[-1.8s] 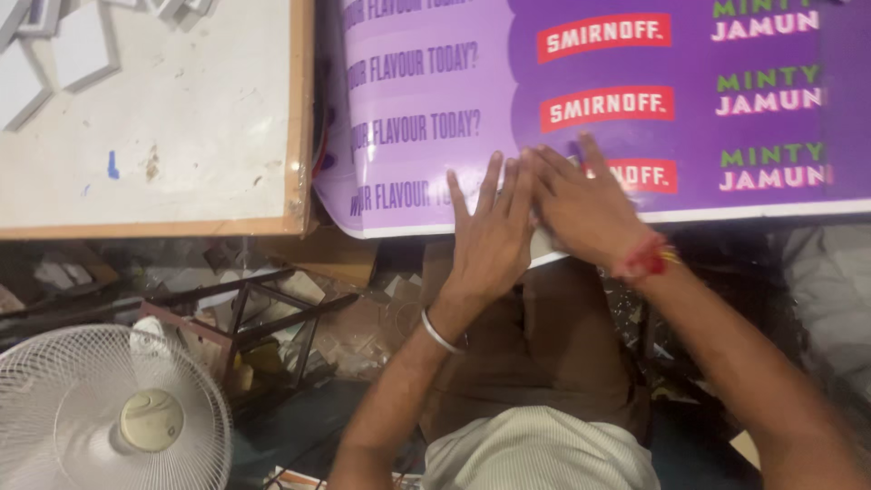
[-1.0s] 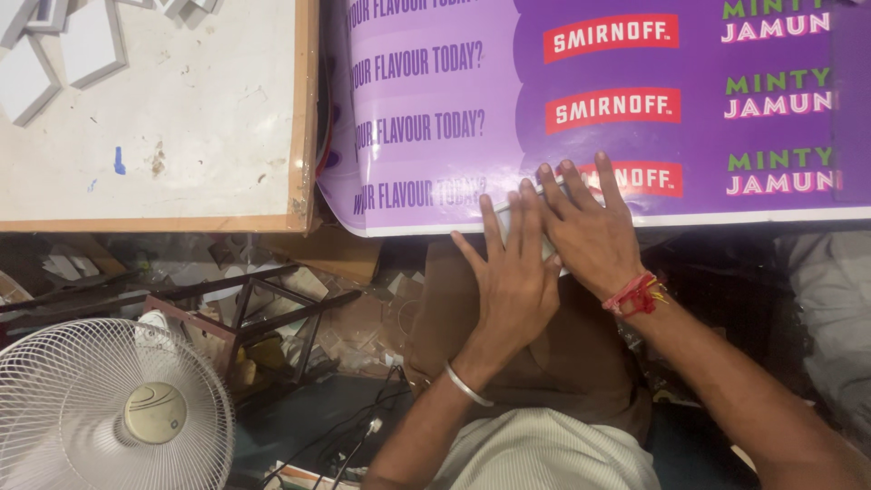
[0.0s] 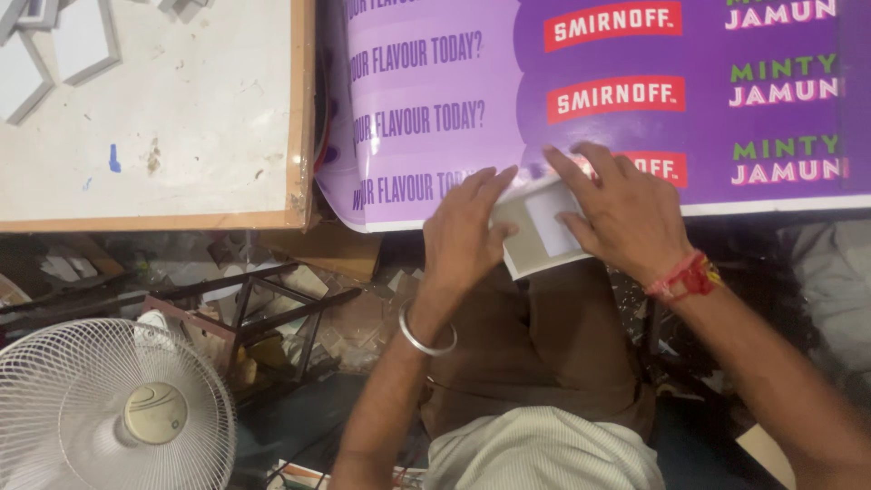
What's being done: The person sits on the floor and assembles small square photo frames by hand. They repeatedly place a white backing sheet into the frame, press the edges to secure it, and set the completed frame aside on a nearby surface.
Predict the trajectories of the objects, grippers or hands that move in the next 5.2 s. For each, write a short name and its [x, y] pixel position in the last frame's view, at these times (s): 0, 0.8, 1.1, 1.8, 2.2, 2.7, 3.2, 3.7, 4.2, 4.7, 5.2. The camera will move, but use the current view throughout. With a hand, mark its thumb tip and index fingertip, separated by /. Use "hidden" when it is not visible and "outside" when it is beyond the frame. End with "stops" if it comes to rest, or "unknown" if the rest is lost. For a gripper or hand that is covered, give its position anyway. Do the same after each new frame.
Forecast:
small square white and grey frame: [540, 226] [533, 199] [536, 199] [538, 203] [536, 207] [524, 201] [505, 207] stops
left hand: [513, 230]/[511, 167] [513, 184]/[501, 149] [513, 180]/[502, 149] [520, 203]/[494, 154] [505, 262]/[473, 237] [494, 186]/[480, 119] [528, 210]/[493, 146] [452, 187]/[433, 127] [446, 191]/[442, 144] [472, 218]/[459, 178] [507, 226]/[459, 168]
right hand: [560, 217]/[554, 156] [550, 185]/[543, 152] [544, 190]/[544, 150] [563, 198]/[545, 158] [544, 187]/[545, 165] [557, 242]/[534, 199] [551, 260]/[506, 146] [534, 255]/[518, 155] [535, 251]/[512, 153] [534, 249]/[515, 162] [529, 254]/[520, 162]

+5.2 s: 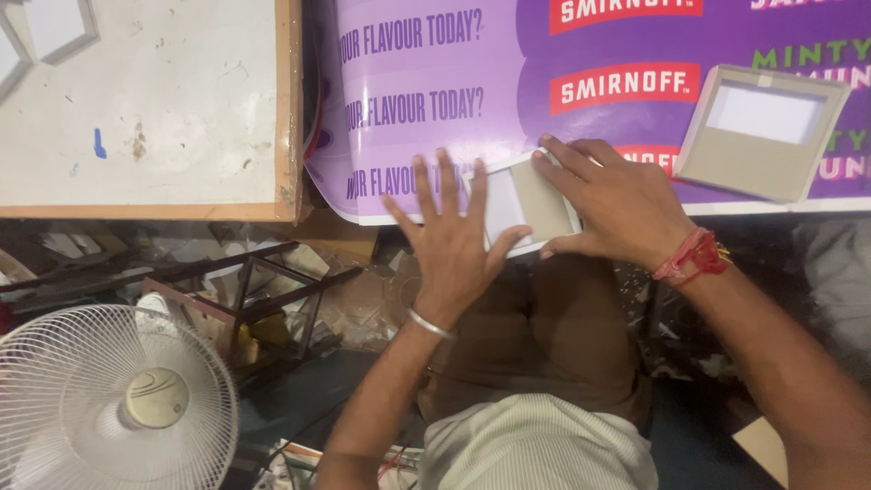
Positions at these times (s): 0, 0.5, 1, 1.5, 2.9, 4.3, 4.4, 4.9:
small square white and grey frame: [523, 203] [518, 205] [526, 210] outside hidden hidden hidden hidden
small square white and grey frame: [759, 133] [759, 133] [759, 133] [759, 133] [564, 206] [561, 202] [562, 198] [553, 201]
left hand: [527, 226]/[477, 160] [547, 221]/[502, 158] [527, 266]/[519, 163] [549, 189]/[507, 47] [574, 223]/[531, 149] [542, 194]/[558, 122] [558, 199]/[549, 129] [562, 212]/[519, 159]
right hand: [548, 256]/[544, 156] [541, 257]/[544, 158] [537, 258]/[546, 174] [663, 278]/[678, 250] [561, 256]/[576, 188] [564, 255]/[564, 143] [568, 254]/[560, 146] [565, 250]/[558, 156]

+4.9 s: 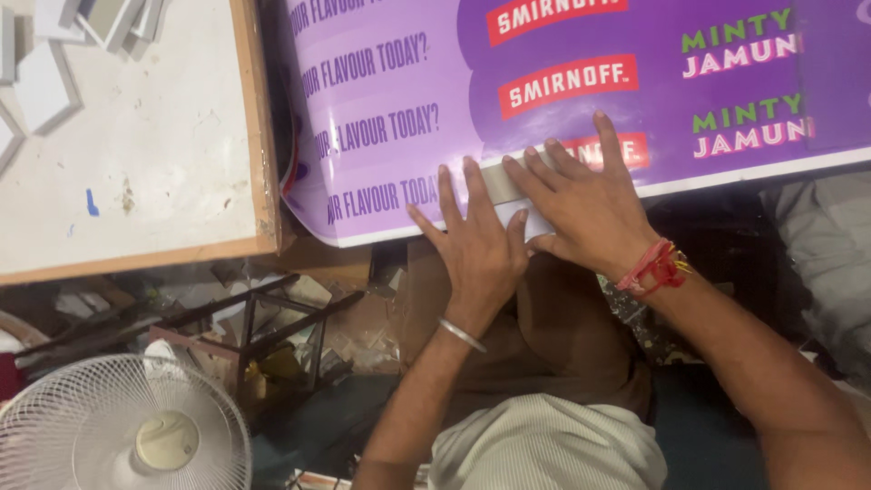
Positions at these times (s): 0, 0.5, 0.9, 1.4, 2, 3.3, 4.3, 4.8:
small square white and grey frame: [519, 201] [498, 196] [513, 215] [503, 212] [502, 211] [511, 206] [524, 216] [532, 219]
left hand: [524, 210]/[476, 166] [469, 197]/[430, 148] [469, 199]/[487, 133] [486, 213]/[455, 175] [436, 205]/[405, 152] [457, 180]/[429, 135] [472, 181]/[442, 139] [482, 193]/[455, 132]
right hand: [534, 247]/[513, 159] [515, 267]/[500, 183] [551, 251]/[490, 149] [548, 252]/[510, 145] [540, 256]/[506, 149] [487, 159]/[493, 156] [482, 167]/[486, 165] [491, 200]/[491, 184]

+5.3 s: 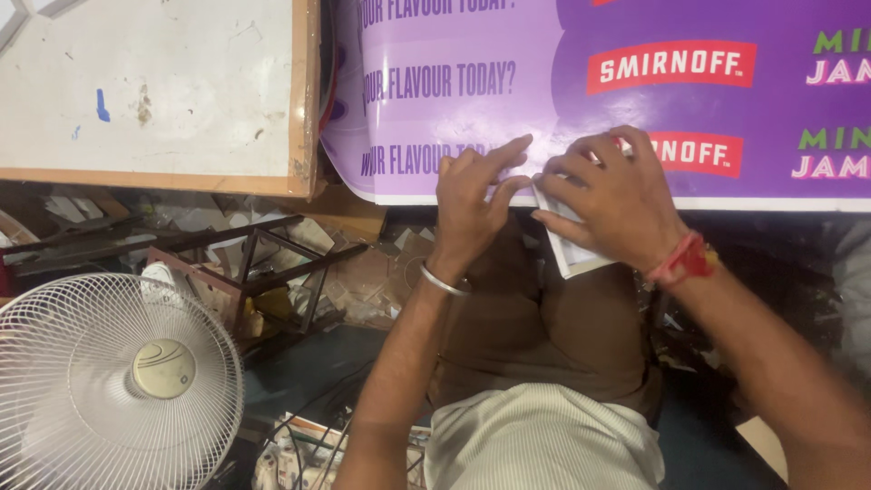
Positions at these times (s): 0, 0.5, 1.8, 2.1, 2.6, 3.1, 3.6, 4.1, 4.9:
small square white and grey frame: [592, 219] [608, 193] [605, 152] [582, 119] [581, 115] [568, 123] [574, 124] [580, 125] hidden
left hand: [526, 177]/[526, 135] [524, 174]/[525, 143] [552, 147]/[545, 126] [541, 168]/[516, 168] [584, 118]/[577, 41] [570, 133]/[515, 73] [596, 132]/[566, 63] [580, 199]/[556, 72] [622, 171]/[635, 72]
right hand: [539, 217]/[546, 184] [547, 213]/[532, 185] [601, 222]/[559, 216] [603, 195]/[592, 176] [577, 186]/[589, 30] [571, 186]/[593, 72] [576, 187]/[596, 72] [572, 191]/[592, 88] [656, 140]/[687, 108]

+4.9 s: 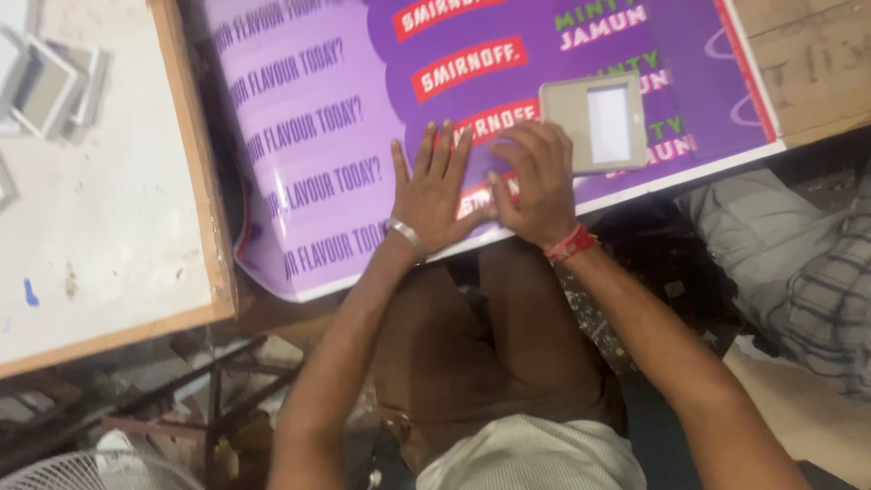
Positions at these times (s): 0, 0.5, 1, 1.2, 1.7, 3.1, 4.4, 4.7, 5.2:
small square white and grey frame: [593, 125] [593, 136] [487, 202] [485, 206] [474, 220] [451, 191] [449, 207] [440, 211] [451, 229]
left hand: [489, 204]/[463, 133] [470, 173]/[455, 141] [491, 192]/[465, 148] [500, 217]/[459, 155] [498, 251]/[435, 187] [474, 204]/[441, 133] [455, 240]/[382, 212] [436, 224]/[392, 170] [447, 222]/[428, 158]
right hand: [494, 173]/[498, 145] [617, 129]/[630, 110] [479, 165]/[474, 164] [483, 179]/[481, 163] [466, 223]/[469, 175] [497, 221]/[478, 193] [480, 247]/[448, 162] [482, 266]/[456, 178] [520, 251]/[444, 175]

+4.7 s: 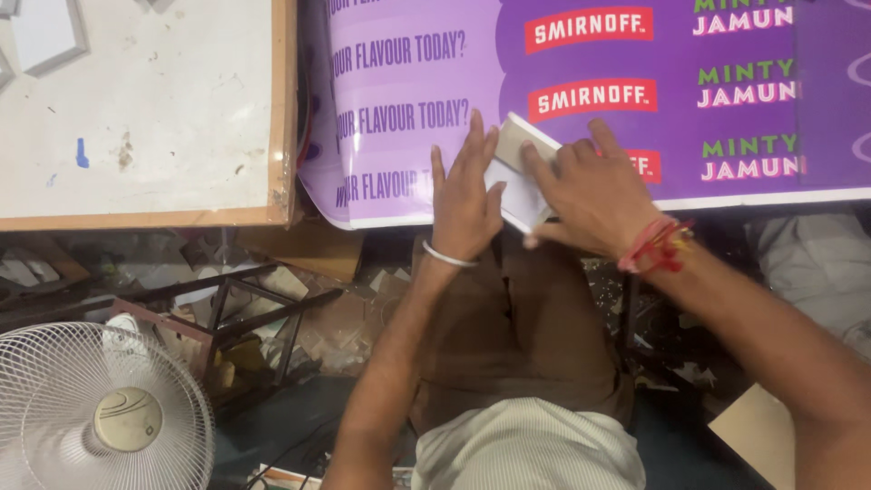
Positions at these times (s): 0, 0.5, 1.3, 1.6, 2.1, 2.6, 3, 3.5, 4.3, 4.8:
small square white and grey frame: [519, 176] [527, 201] [507, 217] [509, 242] [524, 239] [530, 275] [530, 271] [547, 271] [548, 276] [546, 290]
left hand: [498, 190]/[473, 122] [511, 191]/[516, 118] [486, 186]/[478, 129] [486, 214]/[485, 159] [508, 240]/[505, 211] [530, 264]/[540, 252] [533, 258]/[531, 255] [542, 261]/[541, 252] [535, 268]/[550, 235] [535, 248]/[528, 244]
right hand: [534, 245]/[534, 148] [575, 240]/[521, 141] [533, 198]/[522, 155] [537, 222]/[523, 187] [550, 242]/[540, 219] [560, 274]/[557, 248] [555, 268]/[550, 247] [554, 258]/[554, 241] [567, 254]/[560, 229] [579, 250]/[567, 237]

